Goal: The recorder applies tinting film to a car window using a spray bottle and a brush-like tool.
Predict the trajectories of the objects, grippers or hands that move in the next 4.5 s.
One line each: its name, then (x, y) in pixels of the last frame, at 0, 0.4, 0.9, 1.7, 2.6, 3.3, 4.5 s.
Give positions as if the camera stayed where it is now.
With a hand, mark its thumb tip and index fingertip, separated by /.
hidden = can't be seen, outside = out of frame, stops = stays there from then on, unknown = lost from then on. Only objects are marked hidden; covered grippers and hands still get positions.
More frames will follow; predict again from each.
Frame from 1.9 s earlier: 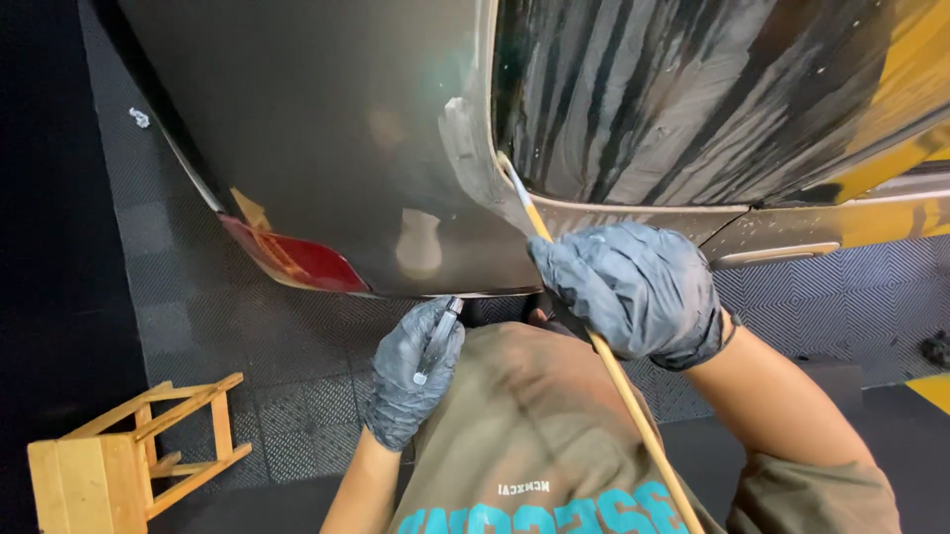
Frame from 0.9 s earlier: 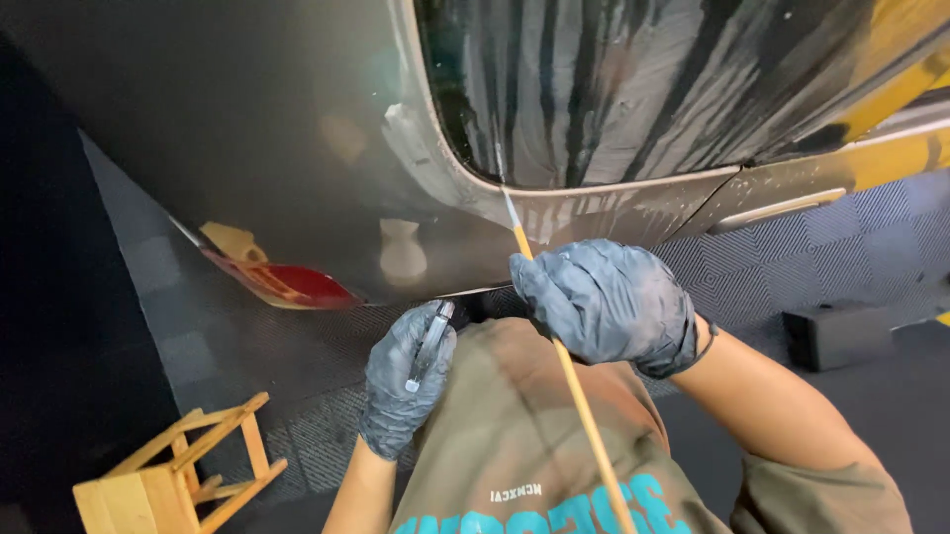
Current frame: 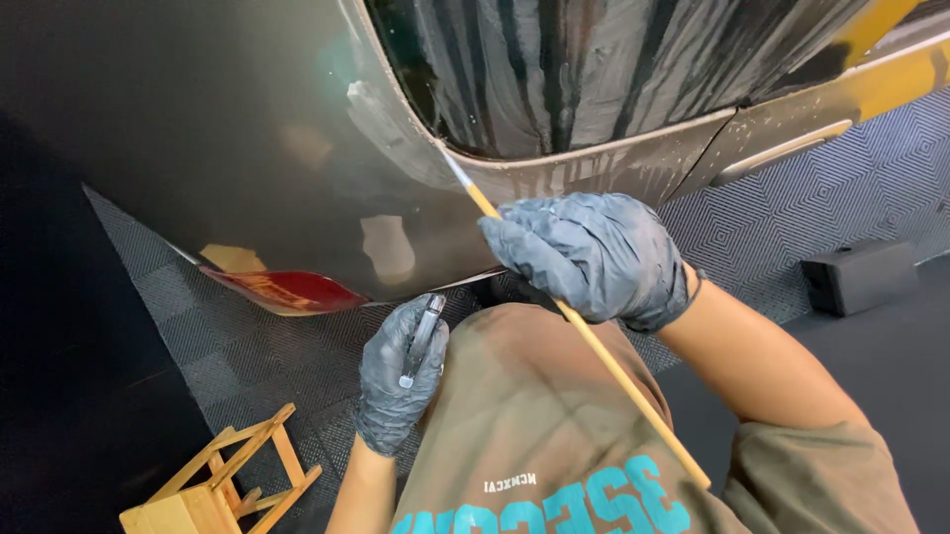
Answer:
long wooden-handled brush: (573, 317) (581, 325) (600, 339) (632, 325) (604, 301) (585, 307) (621, 273)
spray bottle with dark trigger head: (422, 347) (421, 349) (431, 333) (478, 242) (459, 286) (427, 248) (394, 147)
left hand: (444, 329)/(433, 299) (441, 329)/(430, 299) (448, 306)/(437, 280) (489, 207)/(472, 203) (467, 252)/(446, 240) (444, 216)/(417, 186) (404, 104)/(386, 96)
right hand: (523, 263)/(504, 223) (519, 260)/(490, 226) (531, 259)/(507, 223) (555, 260)/(521, 233) (542, 247)/(502, 218) (527, 260)/(488, 223) (550, 238)/(518, 204)

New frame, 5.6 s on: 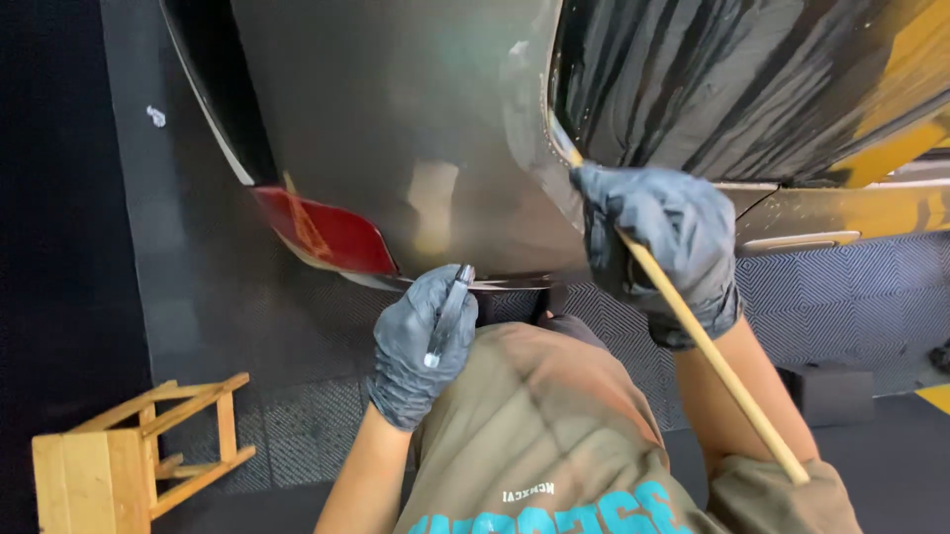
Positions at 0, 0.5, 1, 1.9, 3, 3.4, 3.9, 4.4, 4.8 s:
long wooden-handled brush: (674, 301) (628, 302) (607, 309) (597, 302) (711, 303) (637, 303) (616, 293) (606, 267) (610, 296)
spray bottle with dark trigger head: (447, 323) (433, 310) (438, 302) (455, 299) (459, 303) (463, 301) (454, 302) stops
left hand: (469, 299)/(462, 270) (450, 300)/(450, 265) (450, 301)/(453, 265) (473, 301)/(482, 270) (478, 303)/(488, 277) (481, 306)/(490, 279) (472, 311)/(484, 277) (474, 305)/(483, 275) (474, 303)/(485, 273)
right hand: (612, 195)/(599, 174) (590, 238)/(579, 200) (595, 242)/(597, 220) (611, 250)/(593, 233) (691, 258)/(689, 242) (629, 250)/(633, 230) (569, 222)/(575, 184) (568, 222)/(570, 172) (566, 229)/(568, 186)

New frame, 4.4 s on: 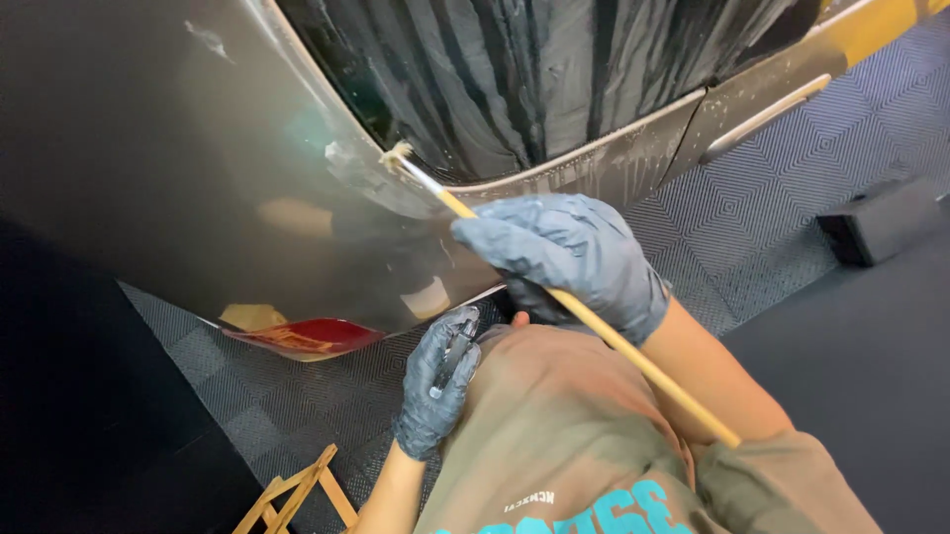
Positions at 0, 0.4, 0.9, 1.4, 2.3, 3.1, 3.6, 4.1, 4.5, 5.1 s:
long wooden-handled brush: (564, 300) (582, 330) (555, 341) (588, 338) (560, 351) (546, 342) (628, 312) (599, 291) (656, 256) (702, 246)
spray bottle with dark trigger head: (453, 359) (451, 357) (449, 352) (451, 354) (449, 345) (444, 349) (446, 354) (451, 351) (448, 357) (485, 351)
left hand: (475, 352)/(470, 319) (474, 350)/(470, 315) (471, 348)/(467, 314) (472, 349)/(466, 316) (468, 345)/(462, 313) (467, 342)/(461, 309) (462, 346)/(460, 308) (466, 345)/(466, 310) (465, 349)/(461, 315) (499, 345)/(499, 310)
right hand: (507, 266)/(478, 229) (508, 276)/(484, 244) (494, 282)/(465, 248) (494, 289)/(477, 239) (494, 289)/(468, 249) (478, 301)/(455, 252) (573, 261)/(564, 229) (595, 236)/(567, 228) (612, 208)/(602, 195) (680, 194)/(662, 182)

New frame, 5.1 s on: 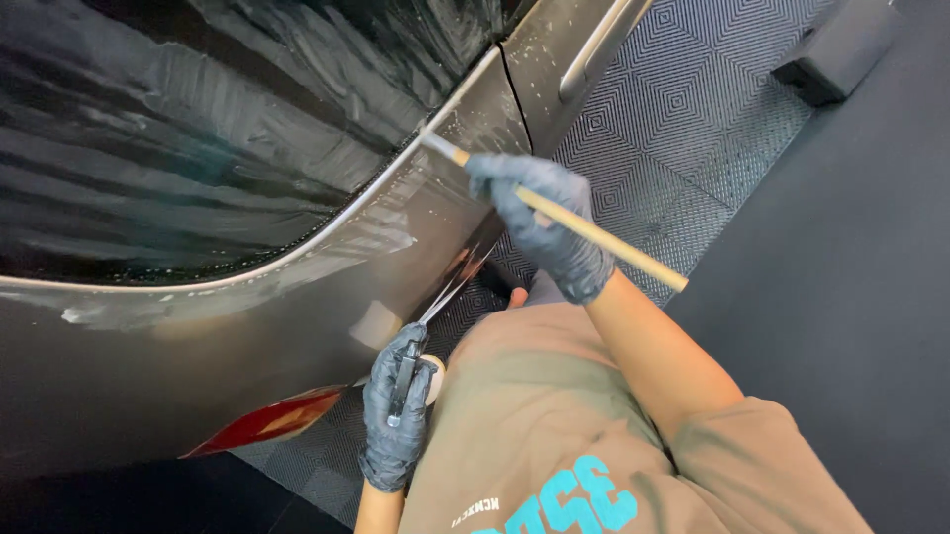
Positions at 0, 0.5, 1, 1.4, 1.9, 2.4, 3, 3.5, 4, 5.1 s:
long wooden-handled brush: (552, 211) (597, 171) (632, 134) (626, 142) (634, 124) (658, 106) (652, 118) (674, 96) (706, 58) (712, 28)
spray bottle with dark trigger head: (413, 381) (456, 353) (490, 317) (505, 298) (515, 288) (516, 293) (524, 289) (542, 272) (567, 244) (557, 238)
left hand: (425, 369)/(414, 335) (470, 337)/(456, 301) (502, 305)/(484, 268) (520, 283)/(500, 251) (527, 277)/(511, 244) (531, 279)/(513, 243) (538, 274)/(520, 243) (560, 260)/(542, 223) (581, 230)/(560, 192) (571, 229)/(553, 190)
right hand: (502, 168)/(483, 161) (546, 140)/(532, 123) (574, 108)/(558, 106) (578, 94)/(566, 108) (585, 94)/(575, 84) (602, 76)/(589, 77) (617, 74)/(601, 84) (633, 52)/(614, 53) (660, 31)/(640, 43) outside

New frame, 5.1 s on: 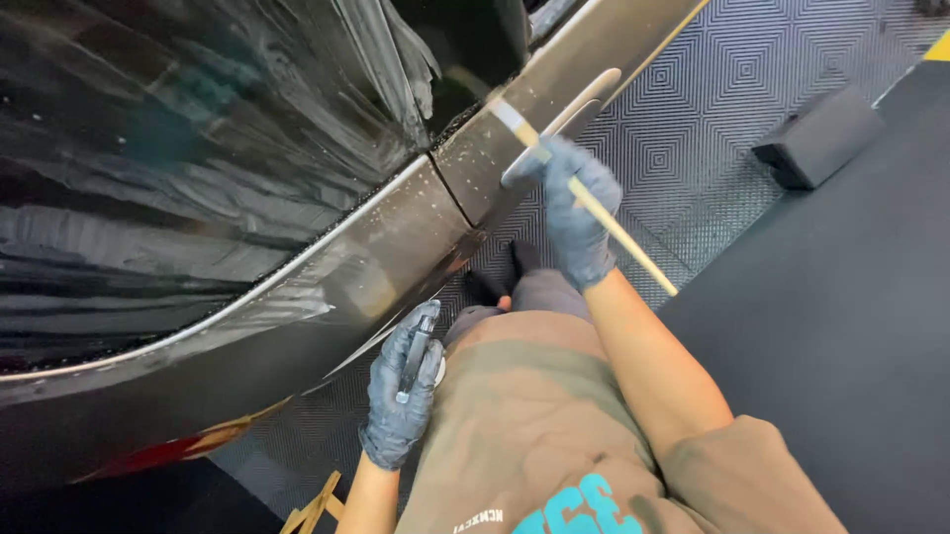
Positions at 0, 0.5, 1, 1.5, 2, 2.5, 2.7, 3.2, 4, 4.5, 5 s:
long wooden-handled brush: (580, 194) (608, 160) (629, 127) (636, 104) (590, 141) (576, 175) (564, 187) (538, 217) (533, 184) (534, 203) (543, 197)
spray bottle with dark trigger head: (420, 360) (442, 342) (511, 259) (497, 204) (500, 212) (451, 306) (428, 340) (398, 361) (391, 367) stops
left hand: (435, 352)/(426, 313) (454, 326)/(443, 289) (505, 223)/(500, 207) (472, 152)/(462, 149) (477, 159)/(467, 160) (461, 287)/(436, 268) (444, 332)/(424, 303) (419, 362)/(405, 327) (412, 368)/(403, 333) stops
right hand: (544, 160)/(534, 148) (565, 138)/(549, 132) (596, 85)/(583, 72) (595, 81)/(583, 67) (552, 111)/(541, 100) (513, 157)/(501, 145) (512, 166)/(497, 160) (504, 191)/(495, 179) (502, 163)/(489, 153) (503, 168)/(490, 159) (512, 165)/(497, 157)

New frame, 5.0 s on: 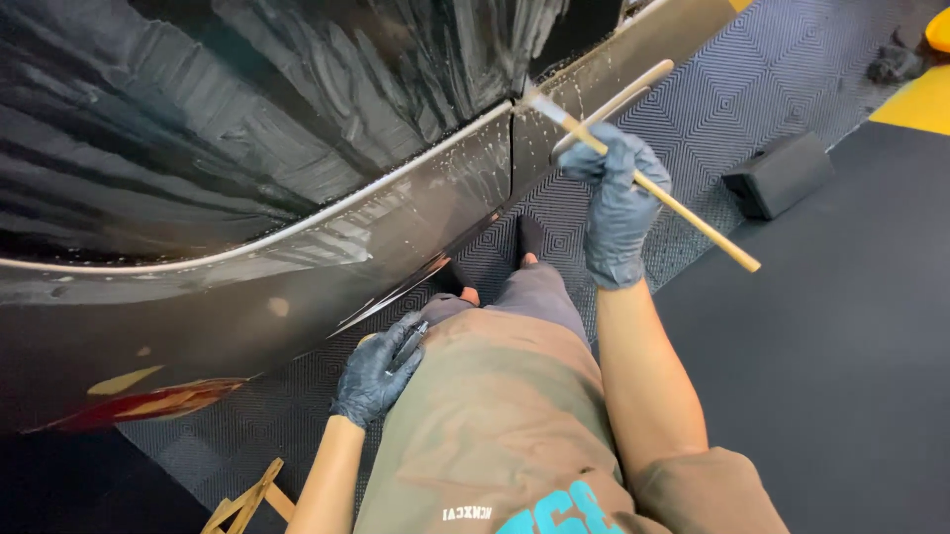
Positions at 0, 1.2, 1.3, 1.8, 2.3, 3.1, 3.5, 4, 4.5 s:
long wooden-handled brush: (640, 179) (632, 193) (637, 197) (594, 242) (626, 221) (661, 195) (669, 180) stops
spray bottle with dark trigger head: (398, 347) (395, 349) (395, 350) (410, 352) (472, 326) (484, 320) (481, 319) (484, 327) (494, 325)
left hand: (420, 353)/(415, 316) (418, 353)/(413, 315) (417, 354)/(412, 316) (432, 352)/(420, 317) (492, 320)/(475, 290) (503, 316)/(488, 288) (500, 316)/(483, 286) (503, 321)/(490, 292) (513, 319)/(497, 292)
right hand: (619, 140)/(593, 131) (623, 152)/(597, 143) (621, 158)/(600, 151) (550, 196)/(552, 172) (586, 185)/(578, 161) (616, 164)/(615, 144) (626, 150)/(630, 132) (619, 151)/(623, 130) (619, 154)/(617, 133)

